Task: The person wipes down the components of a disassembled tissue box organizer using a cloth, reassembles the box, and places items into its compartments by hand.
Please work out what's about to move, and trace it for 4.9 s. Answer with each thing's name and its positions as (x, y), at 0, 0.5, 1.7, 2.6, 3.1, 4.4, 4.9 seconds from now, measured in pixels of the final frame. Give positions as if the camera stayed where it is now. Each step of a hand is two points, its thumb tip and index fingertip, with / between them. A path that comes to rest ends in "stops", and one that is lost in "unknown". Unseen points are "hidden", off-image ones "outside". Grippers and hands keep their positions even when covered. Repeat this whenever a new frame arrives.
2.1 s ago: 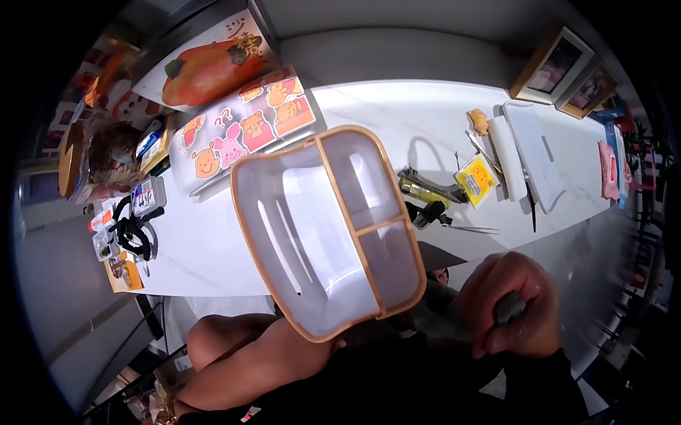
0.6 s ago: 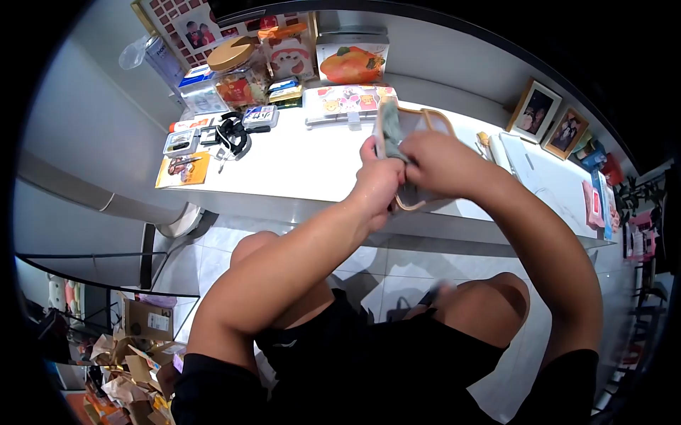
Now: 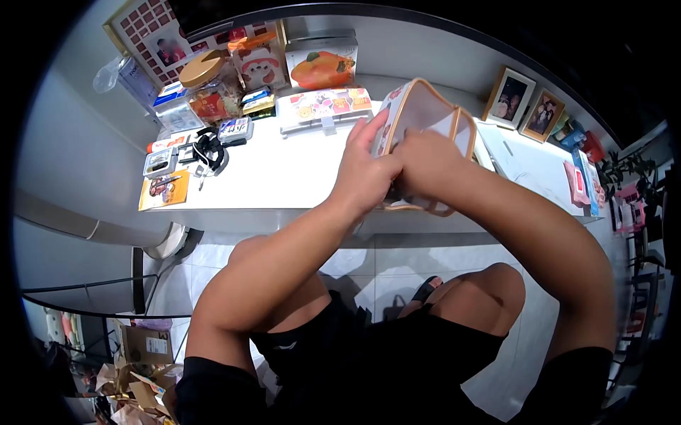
white plastic organizer box with cartoon stickers: (421, 133) (411, 131) (420, 135) (427, 132) (389, 115) (413, 86) (405, 106)
tan divided rim frame: (429, 143) (416, 142) (428, 140) (439, 143) (396, 114) (430, 96) (432, 129)
gray-green cloth: (398, 149) (387, 141) (410, 190) (423, 142) (446, 115) (406, 164) (385, 156)
left hand: (394, 160)/(379, 115) (380, 155)/(378, 111) (380, 152)/(387, 106) (390, 165)/(399, 109) (344, 133)/(350, 81) (369, 107)/(310, 69) (399, 151)/(354, 87)
right hand: (414, 185)/(411, 182) (393, 164)/(391, 162) (446, 200)/(443, 195) (409, 192)/(406, 183) (475, 114)/(459, 94) (404, 165)/(414, 156) (360, 188)/(358, 164)

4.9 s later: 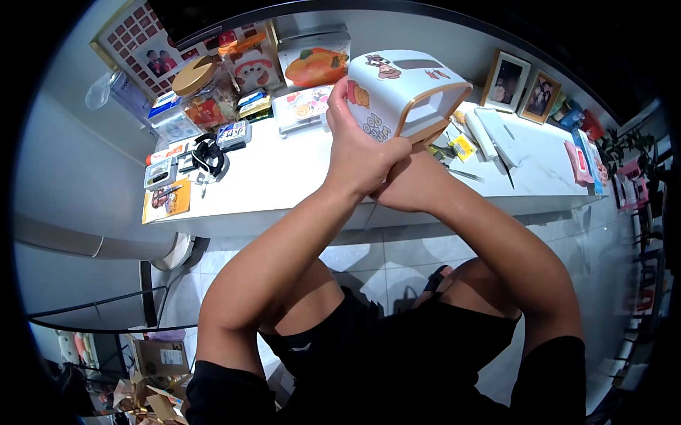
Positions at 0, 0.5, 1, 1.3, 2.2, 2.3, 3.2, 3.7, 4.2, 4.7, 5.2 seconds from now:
white plastic organizer box with cartoon stickers: (404, 96) (352, 93) (389, 115) (381, 110) (370, 102) (362, 97) (386, 110) (408, 118) (377, 110) (407, 123) (405, 119)
tan divided rim frame: (434, 117) (360, 98) (411, 127) (408, 118) (388, 108) (372, 105) (389, 114) (428, 138) (379, 113) (427, 142) (427, 137)
gray-green cloth: (388, 147) (362, 139) hidden hidden (387, 154) (387, 144) (441, 126) (435, 127) (429, 129) hidden hidden
left hand: (403, 141)/(351, 81) (344, 110)/(319, 97) (385, 145)/(345, 113) (388, 139)/(338, 106) (363, 121)/(322, 92) (346, 114)/(319, 97) (351, 117)/(370, 114) (393, 156)/(360, 98) (348, 120)/(357, 111) (393, 155)/(357, 104) (398, 155)/(353, 106)
right hand: (365, 182)/(362, 158) (393, 173)/(381, 138) (364, 203)/(367, 186) (364, 193)/(359, 162) (387, 168)/(377, 151) (404, 150)/(401, 141) (448, 152)/(436, 130) (405, 194)/(417, 183) (449, 150)/(443, 127) (408, 199)/(399, 165) (400, 189)/(390, 151)

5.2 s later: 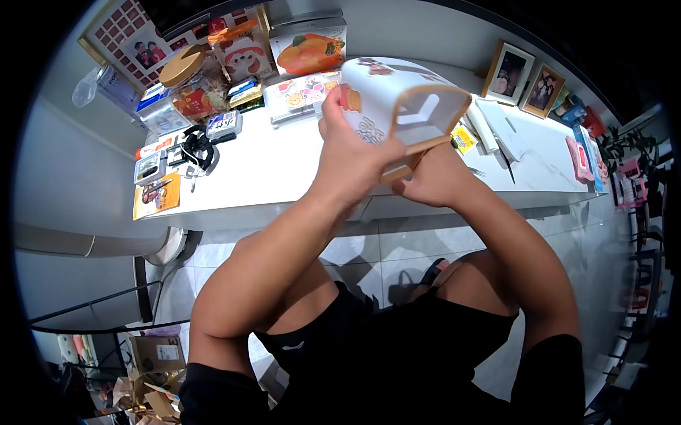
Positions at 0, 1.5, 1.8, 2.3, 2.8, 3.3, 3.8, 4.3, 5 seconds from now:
white plastic organizer box with cartoon stickers: (404, 109) (391, 104) (395, 105) (377, 115) (257, 91) (290, 89) (338, 100) (356, 98) (361, 106)
tan divided rim frame: (428, 130) (421, 104) (434, 104) (416, 104) (403, 75) (364, 122) (373, 182) stops
gray-green cloth: hidden (424, 156) (430, 157) (420, 157) (405, 129) (387, 141) (400, 145) (476, 105) (414, 141)
left hand: (396, 148)/(348, 94) (346, 113)/(347, 87) (360, 121)/(344, 91) (333, 98)/(348, 118) (211, 115)/(232, 100) (233, 112)/(267, 100) (299, 117)/(316, 110) (308, 119)/(325, 100) (334, 117)/(316, 103)
right hand: (397, 183)/(387, 142) (423, 171)/(416, 154) (437, 164)/(422, 142) (409, 165)/(407, 144) (397, 138)/(400, 127) (384, 143)/(382, 135) (425, 113)/(418, 113) (541, 114)/(523, 93) (428, 126)/(430, 115)

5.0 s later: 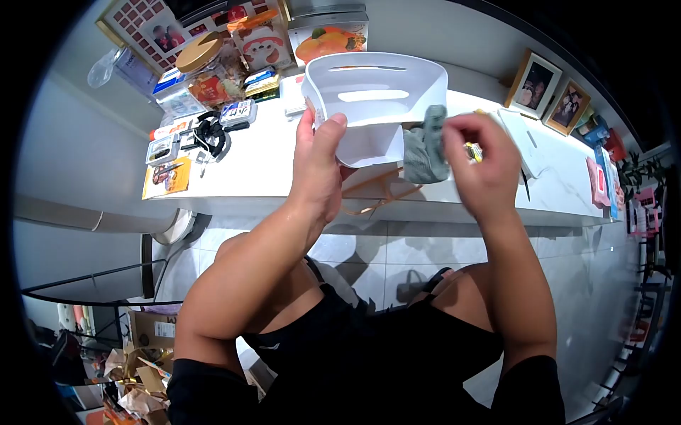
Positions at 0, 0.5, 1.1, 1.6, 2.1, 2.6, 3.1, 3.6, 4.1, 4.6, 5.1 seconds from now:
white plastic organizer box with cartoon stickers: (375, 106) (397, 117) (390, 96) (389, 98) (361, 79) (377, 89) (392, 82) (406, 85) (420, 92) (416, 100) (444, 95)
gray-green cloth: (427, 149) hidden hidden (393, 164) (416, 132) (498, 99) (362, 125) (404, 160) (456, 130) (446, 135) hidden
left hand: (343, 116)/(329, 100) (397, 155)/(337, 92) (381, 145)/(353, 74) (375, 128)/(342, 71) (320, 87)/(300, 59) (274, 77)/(331, 58) (331, 84)/(332, 77) (430, 136)/(362, 81) (427, 166)/(351, 66) (426, 163)/(347, 73) (432, 167)/(392, 55)
right hand: (443, 134)/(446, 122) (393, 182)/(391, 161) (379, 189)/(370, 166) (363, 195)/(375, 192) (417, 133)/(412, 116) (558, 121)/(516, 79) (401, 141)/(389, 91) (428, 160)/(383, 128) (451, 138)/(443, 104) (455, 124)/(422, 95) (429, 131)/(414, 93)

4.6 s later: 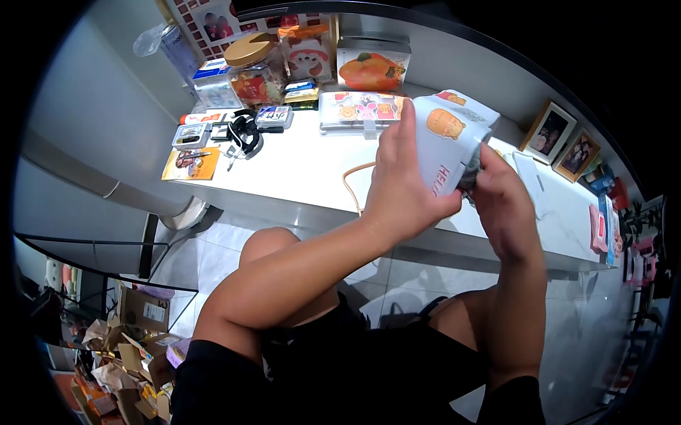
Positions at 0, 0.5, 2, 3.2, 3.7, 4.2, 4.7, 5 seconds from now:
white plastic organizer box with cartoon stickers: (449, 138) (475, 139) (437, 142) (409, 102) (406, 102) (448, 138) (407, 98) (440, 118)
gray-green cloth: (471, 172) hidden (453, 168) (440, 159) (431, 171) (430, 168) (429, 166) hidden
left hand: (448, 193)/(395, 104) (453, 198)/(442, 99) (416, 122)/(388, 94) (418, 139)/(330, 108) (407, 146)/(321, 104) (444, 183)/(373, 108) (401, 134)/(330, 88) (453, 184)/(344, 94)
right hand: (482, 164)/(456, 135) (461, 167)/(451, 133) (452, 161)/(444, 153) (444, 182)/(449, 168) (450, 182)/(451, 166) (416, 236)/(399, 234) (436, 214)/(442, 169) (433, 224)/(414, 201)

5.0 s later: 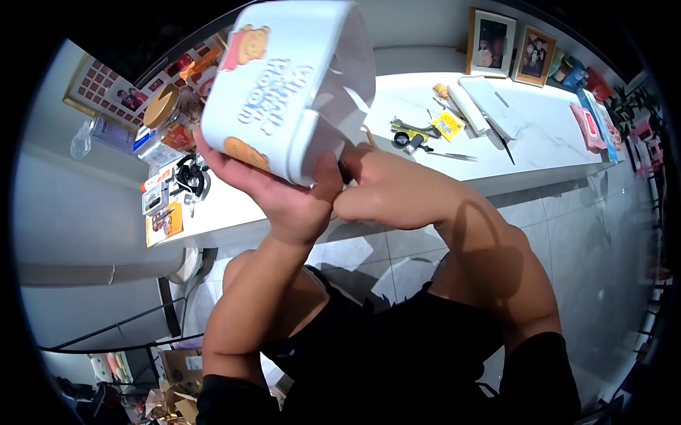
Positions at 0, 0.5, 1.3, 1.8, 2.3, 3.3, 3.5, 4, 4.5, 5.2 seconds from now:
white plastic organizer box with cartoon stickers: (289, 93) (343, 106) (339, 112) (314, 98) (307, 122) (304, 124) (323, 118) (338, 96) (350, 125) (366, 91)
gray-green cloth: hidden hidden hidden (333, 188) (384, 103) (447, 121) (402, 156) (404, 138) (377, 91) (384, 106)
left hand: (337, 154)/(196, 128) (354, 170)/(252, 117) (335, 154)/(265, 119) (305, 135)/(242, 102) (256, 128)/(272, 106) (237, 118)/(282, 99) (257, 110)/(261, 110) (369, 185)/(360, 141) (367, 196)/(369, 190) (358, 146)/(366, 140)
right hand: (346, 203)/(329, 183) (356, 164)/(319, 194) (316, 200)/(306, 205) (303, 206)/(297, 176) (400, 121)/(382, 90) (464, 92)/(430, 77) (399, 96)/(363, 86) (434, 94)/(403, 84) (367, 74)/(378, 29) (392, 103)/(390, 63)

